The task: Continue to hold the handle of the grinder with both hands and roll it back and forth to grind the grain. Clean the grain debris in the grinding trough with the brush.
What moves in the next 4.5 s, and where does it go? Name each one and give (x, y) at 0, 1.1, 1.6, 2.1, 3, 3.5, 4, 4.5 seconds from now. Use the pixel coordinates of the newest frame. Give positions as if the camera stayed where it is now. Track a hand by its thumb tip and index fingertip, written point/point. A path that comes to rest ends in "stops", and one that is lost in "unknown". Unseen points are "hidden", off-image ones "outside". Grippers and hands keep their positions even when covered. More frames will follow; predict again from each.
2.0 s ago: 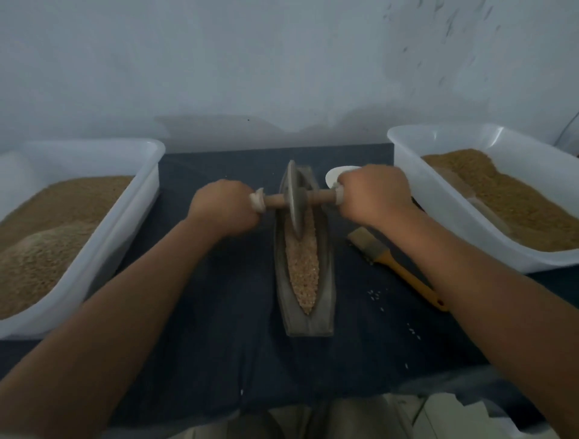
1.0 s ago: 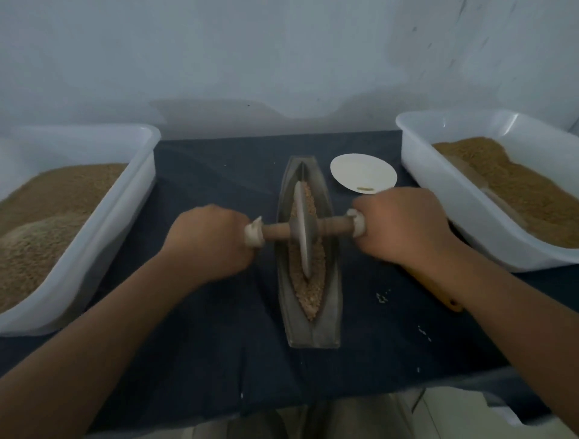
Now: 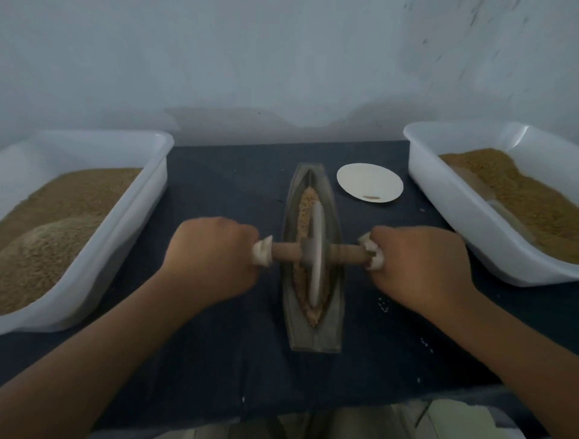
metal grinding wheel with wooden handles: (316, 253) (316, 250) (309, 225) (305, 206) (294, 224) (279, 210) (267, 201) (267, 198)
orange-handled brush: (402, 265) (402, 265) (402, 265) (402, 265) (400, 265) (417, 179) (326, 173) (333, 193)
left hand: (252, 253)/(230, 256) (257, 250)/(233, 256) (261, 227)/(240, 236) (263, 213)/(249, 220) (252, 235)/(242, 255) (258, 237)/(248, 245) (253, 232)/(246, 230) (252, 234)/(244, 236)
right hand: (370, 255)/(387, 262) (368, 249)/(388, 256) (359, 213)/(379, 231) (349, 193)/(365, 205) (410, 287)/(436, 294) (427, 191)/(415, 206) (330, 155)/(343, 183) (338, 160)/(344, 198)

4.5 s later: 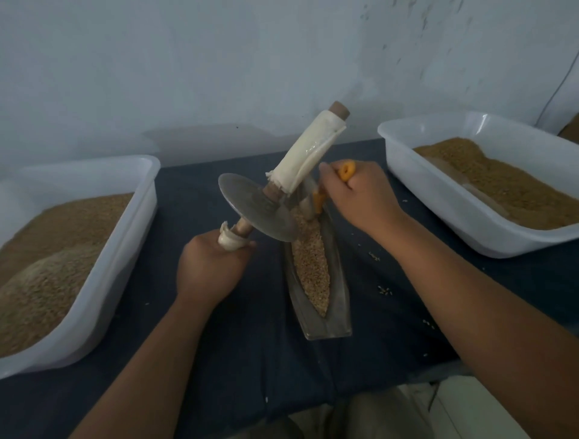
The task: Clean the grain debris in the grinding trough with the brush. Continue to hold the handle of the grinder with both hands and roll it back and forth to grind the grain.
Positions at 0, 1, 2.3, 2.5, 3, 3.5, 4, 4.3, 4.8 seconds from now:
metal grinding wheel with wooden handles: (261, 206) (268, 204) (267, 204) (266, 203) (270, 206) (271, 206) (276, 211) (290, 225) (303, 232)
orange-handled brush: (322, 195) (363, 210) (329, 239) (327, 231) (336, 235) (369, 229) (398, 241) (389, 237) (389, 237)
left hand: (250, 243)/(242, 246) (254, 242)/(244, 253) (255, 243)/(246, 247) (254, 241)/(244, 248) (256, 242)/(243, 253) (255, 243)/(242, 255) (258, 242)/(252, 242) (258, 240)/(244, 262) (267, 241)/(245, 251)
right hand: (324, 163)/(333, 197) (364, 164)/(368, 196) (312, 196)/(323, 226) (317, 187)/(325, 218) (321, 190)/(331, 223) (380, 190)/(373, 219) (409, 281)/(394, 247) (386, 235)/(387, 176) (351, 237)/(353, 225)

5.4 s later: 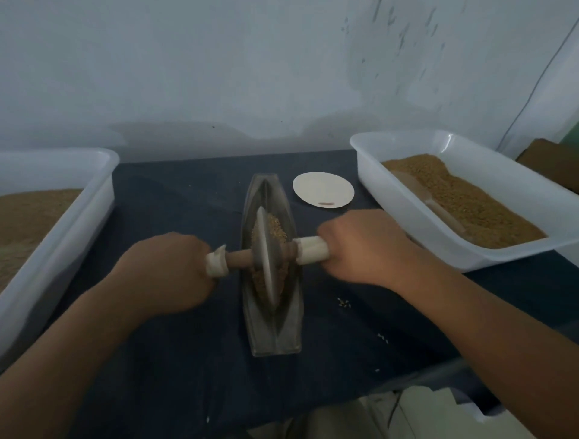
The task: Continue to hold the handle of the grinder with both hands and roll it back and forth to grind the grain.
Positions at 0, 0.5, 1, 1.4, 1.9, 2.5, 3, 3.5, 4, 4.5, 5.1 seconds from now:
metal grinding wheel with wooden handles: (266, 256) (272, 223) (266, 208) (271, 229) (274, 241) (281, 240) (279, 259) (279, 251) (273, 238) (274, 221) (269, 227)
left hand: (210, 272)/(191, 276) (234, 231)/(207, 234) (231, 218)/(206, 222) (219, 245)/(202, 247) (214, 263)/(199, 265) (221, 247)/(206, 247) (206, 282)/(192, 284) (215, 264)/(199, 265) (213, 253)/(199, 254) (223, 232)/(208, 233) (216, 246)/(200, 247)
right hand: (325, 254)/(338, 252) (318, 228)/(332, 232) (315, 210)/(326, 214) (316, 226)/(330, 225) (323, 241)/(337, 238) (322, 250)/(339, 246) (328, 258)/(334, 252) (327, 259)/(346, 259) (326, 243)/(339, 243) (321, 226)/(333, 229) (321, 229)/(338, 232)

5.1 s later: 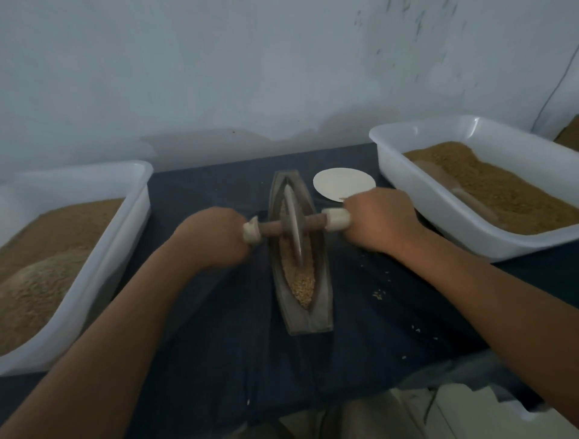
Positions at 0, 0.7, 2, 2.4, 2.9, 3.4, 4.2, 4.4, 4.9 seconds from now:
metal grinding wheel with wooden handles: (293, 224) (299, 252) (288, 210) (297, 241) (298, 246) (293, 221) (296, 213) (309, 253) (304, 247)
left hand: (244, 245)/(230, 247) (245, 265)/(223, 271) (250, 223)/(235, 230) (245, 258)/(228, 265) (246, 262)/(227, 268) (252, 232)/(236, 243) (249, 229)/(239, 232) (243, 269)/(228, 269) (243, 262)/(230, 267)
right hand: (345, 224)/(362, 225) (354, 253)/(364, 252) (341, 210)/(351, 212) (351, 239)/(367, 238) (349, 248)/(362, 241) (343, 216)/(352, 216) (348, 214)/(357, 215) (359, 258)/(377, 252) (354, 249)/(367, 243)

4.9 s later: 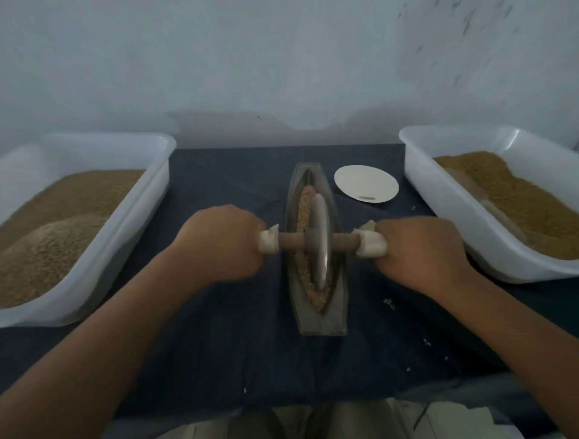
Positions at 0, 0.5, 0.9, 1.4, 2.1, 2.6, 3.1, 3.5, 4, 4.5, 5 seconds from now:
metal grinding wheel with wooden handles: (318, 241) (316, 218) (312, 192) (312, 196) (315, 195) (313, 190) (310, 211) (314, 243) (318, 236) (310, 206) (311, 191)
left hand: (255, 248)/(241, 251) (266, 225)/(248, 229) (274, 197)/(254, 202) (271, 200)/(254, 206) (273, 200)/(254, 202) (274, 196)/(254, 196) (261, 223)/(245, 226) (250, 253)/(235, 254) (255, 246)/(239, 246) (270, 215)/(251, 219) (274, 195)/(254, 197)
right hand: (370, 250)/(385, 245) (363, 223)/(380, 229) (354, 200)/(367, 204) (358, 203)/(367, 208) (355, 202)/(370, 210) (353, 199)/(366, 205) (356, 212)/(372, 213) (371, 254)/(389, 253) (364, 246)/(383, 248) (363, 213)/(373, 217) (358, 197)/(367, 204)

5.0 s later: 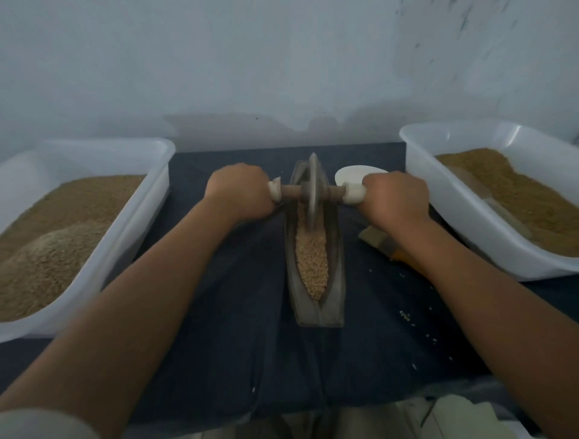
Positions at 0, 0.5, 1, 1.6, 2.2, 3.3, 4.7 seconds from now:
metal grinding wheel with wooden handles: (313, 192) (310, 196) (314, 216) (314, 205) (310, 198) (314, 201) (314, 228)
left hand: (275, 197)/(256, 200) (270, 205)/(252, 209) (264, 227)/(249, 229) (268, 213)/(253, 216) (270, 209)/(253, 212) (269, 208)/(253, 211) (264, 235)/(246, 238)
right hand: (361, 197)/(370, 204) (358, 198)/(368, 201) (360, 218)/(380, 220) (361, 211)/(373, 212) (358, 200)/(370, 201) (357, 204)/(371, 209) (371, 239)/(388, 235)

